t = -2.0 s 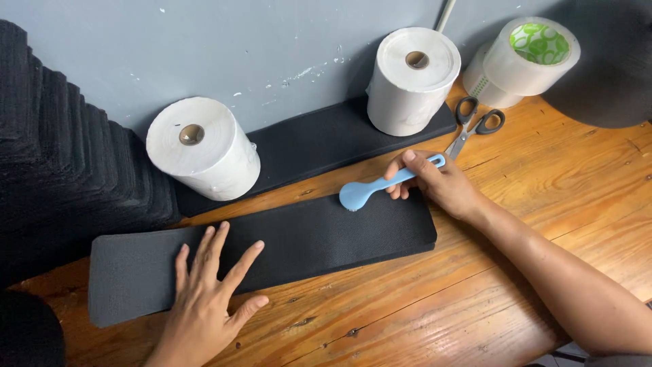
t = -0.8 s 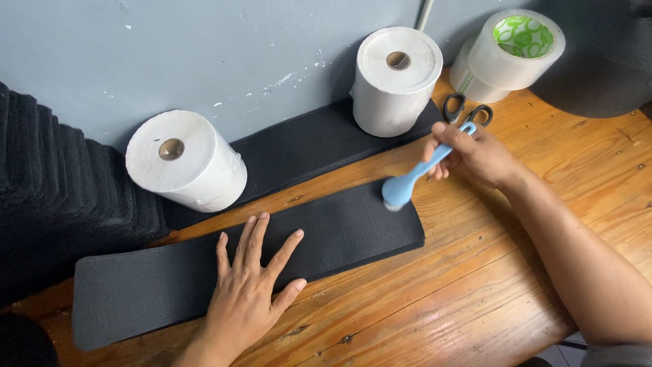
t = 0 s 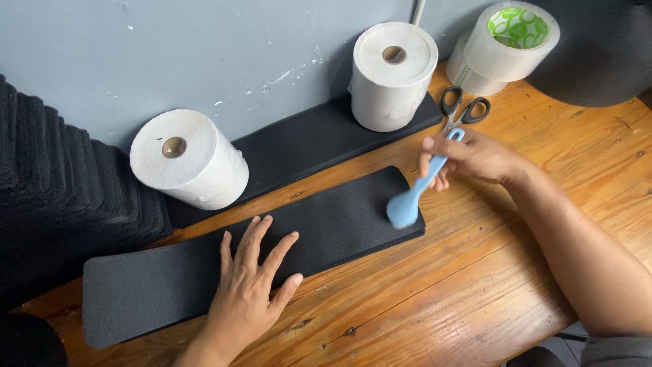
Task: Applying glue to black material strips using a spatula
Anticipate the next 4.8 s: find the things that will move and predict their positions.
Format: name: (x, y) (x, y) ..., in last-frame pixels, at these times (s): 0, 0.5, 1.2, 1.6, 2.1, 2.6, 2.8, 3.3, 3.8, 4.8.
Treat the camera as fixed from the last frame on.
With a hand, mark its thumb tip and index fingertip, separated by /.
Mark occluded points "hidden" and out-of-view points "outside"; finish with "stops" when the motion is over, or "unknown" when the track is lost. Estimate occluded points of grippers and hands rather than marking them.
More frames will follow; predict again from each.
light blue plastic brush: (422, 185) (420, 155) (401, 167) (434, 186) (424, 195) (418, 163) (427, 180) (411, 193) (403, 164) (415, 175)
right hand: (425, 142)/(422, 176) (438, 111)/(422, 145) (413, 127)/(401, 163) (427, 140)/(431, 176) (417, 153)/(421, 190) (429, 119)/(419, 152) (428, 135)/(426, 171) (409, 152)/(409, 185) (415, 121)/(402, 155) (419, 131)/(412, 167)

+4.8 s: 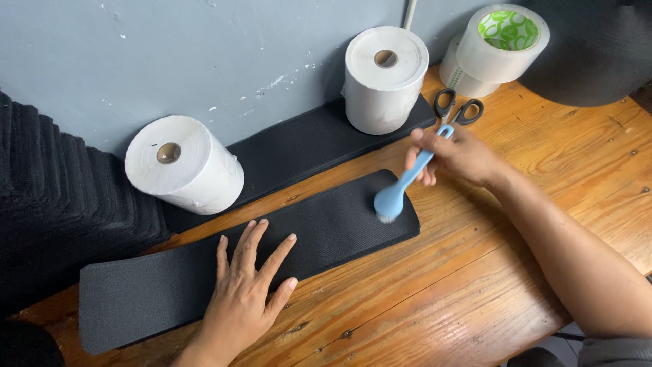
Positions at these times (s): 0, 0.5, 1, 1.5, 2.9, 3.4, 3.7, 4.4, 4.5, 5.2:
light blue plastic brush: (410, 176) (412, 164) (399, 151) (404, 148) (400, 155) (396, 151) (376, 165) (409, 141) (382, 153) (409, 153)
left hand: (294, 281)/(292, 237) (293, 281)/(290, 245) (294, 279)/(294, 238) (294, 278)/(294, 241) (302, 269)/(299, 235) stops
right hand: (412, 133)/(406, 168) (422, 121)/(410, 157) (421, 113)/(404, 142) (424, 109)/(409, 140) (420, 134)/(403, 141) (417, 131)/(406, 134) (396, 147)/(387, 150) (436, 115)/(419, 123) (401, 134)/(386, 140) (428, 128)/(412, 138)

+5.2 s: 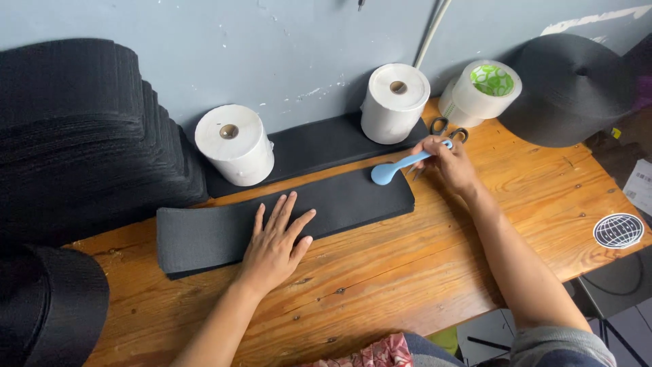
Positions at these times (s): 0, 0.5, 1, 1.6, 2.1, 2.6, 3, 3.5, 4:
light blue plastic brush: (406, 161) (388, 180) (411, 182) (388, 181) (383, 165) (385, 162) (422, 151) (428, 174) (425, 176)
right hand: (423, 143)/(410, 150) (401, 161)/(391, 170) (418, 160)/(411, 172) (397, 165)/(389, 175) (397, 154)/(386, 157) (401, 151)/(389, 155) (442, 134)/(427, 141) (436, 148)/(427, 158) (431, 148)/(420, 162)

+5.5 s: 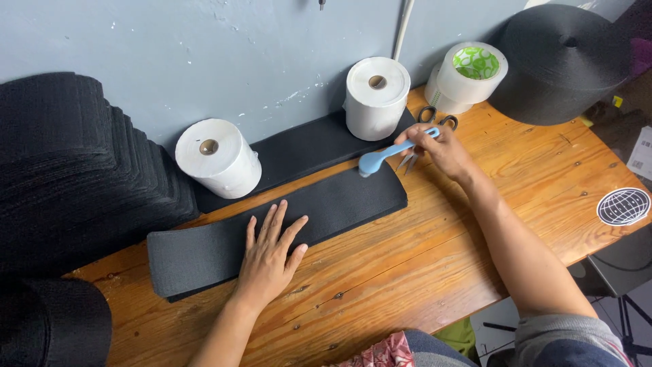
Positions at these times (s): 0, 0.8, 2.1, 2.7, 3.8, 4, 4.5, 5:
light blue plastic brush: (392, 150) (396, 155) (399, 170) (400, 145) (385, 176) (398, 145) (403, 145) (403, 141)
right hand: (409, 130)/(398, 143) (409, 135)/(398, 147) (404, 147)/(398, 163) (419, 125)/(407, 134) (394, 153)/(386, 169) (416, 124)/(403, 138) (423, 123)/(410, 139) (423, 121)/(410, 135)

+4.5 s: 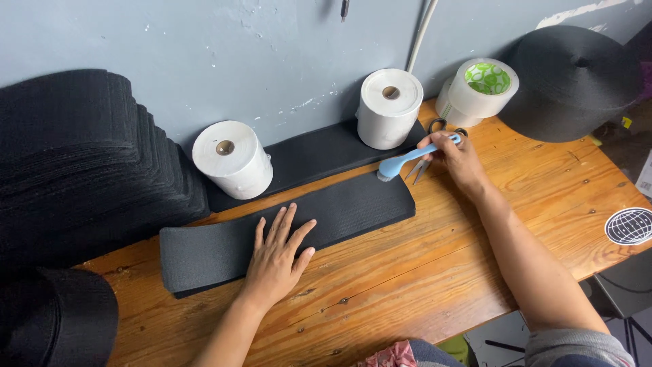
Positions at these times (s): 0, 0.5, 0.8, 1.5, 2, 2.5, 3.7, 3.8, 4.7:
light blue plastic brush: (414, 155) (413, 151) (413, 153) (405, 157) (414, 153) (408, 155) (402, 158) (390, 165) (396, 163)
right hand: (433, 135)/(421, 150) (434, 133)/(420, 146) (434, 134)/(419, 148) (423, 139)/(410, 151) (434, 134)/(421, 147) (424, 137)/(413, 144) (416, 140)/(404, 149) (403, 148)/(392, 158) (410, 145)/(397, 153)

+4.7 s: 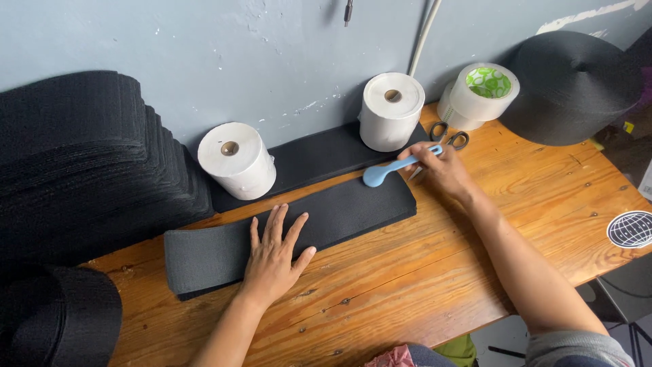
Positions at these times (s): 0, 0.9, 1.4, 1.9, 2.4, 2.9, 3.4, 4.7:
light blue plastic brush: (397, 165) (406, 167) (412, 164) (405, 159) (410, 156) (410, 158) (405, 157) (411, 154)
right hand: (411, 147)/(399, 155) (420, 149)/(408, 159) (427, 143)/(416, 153) (422, 143)/(410, 151) (429, 140)/(416, 148) (428, 139)/(413, 152) (421, 142)/(407, 152) (428, 138)/(415, 147)

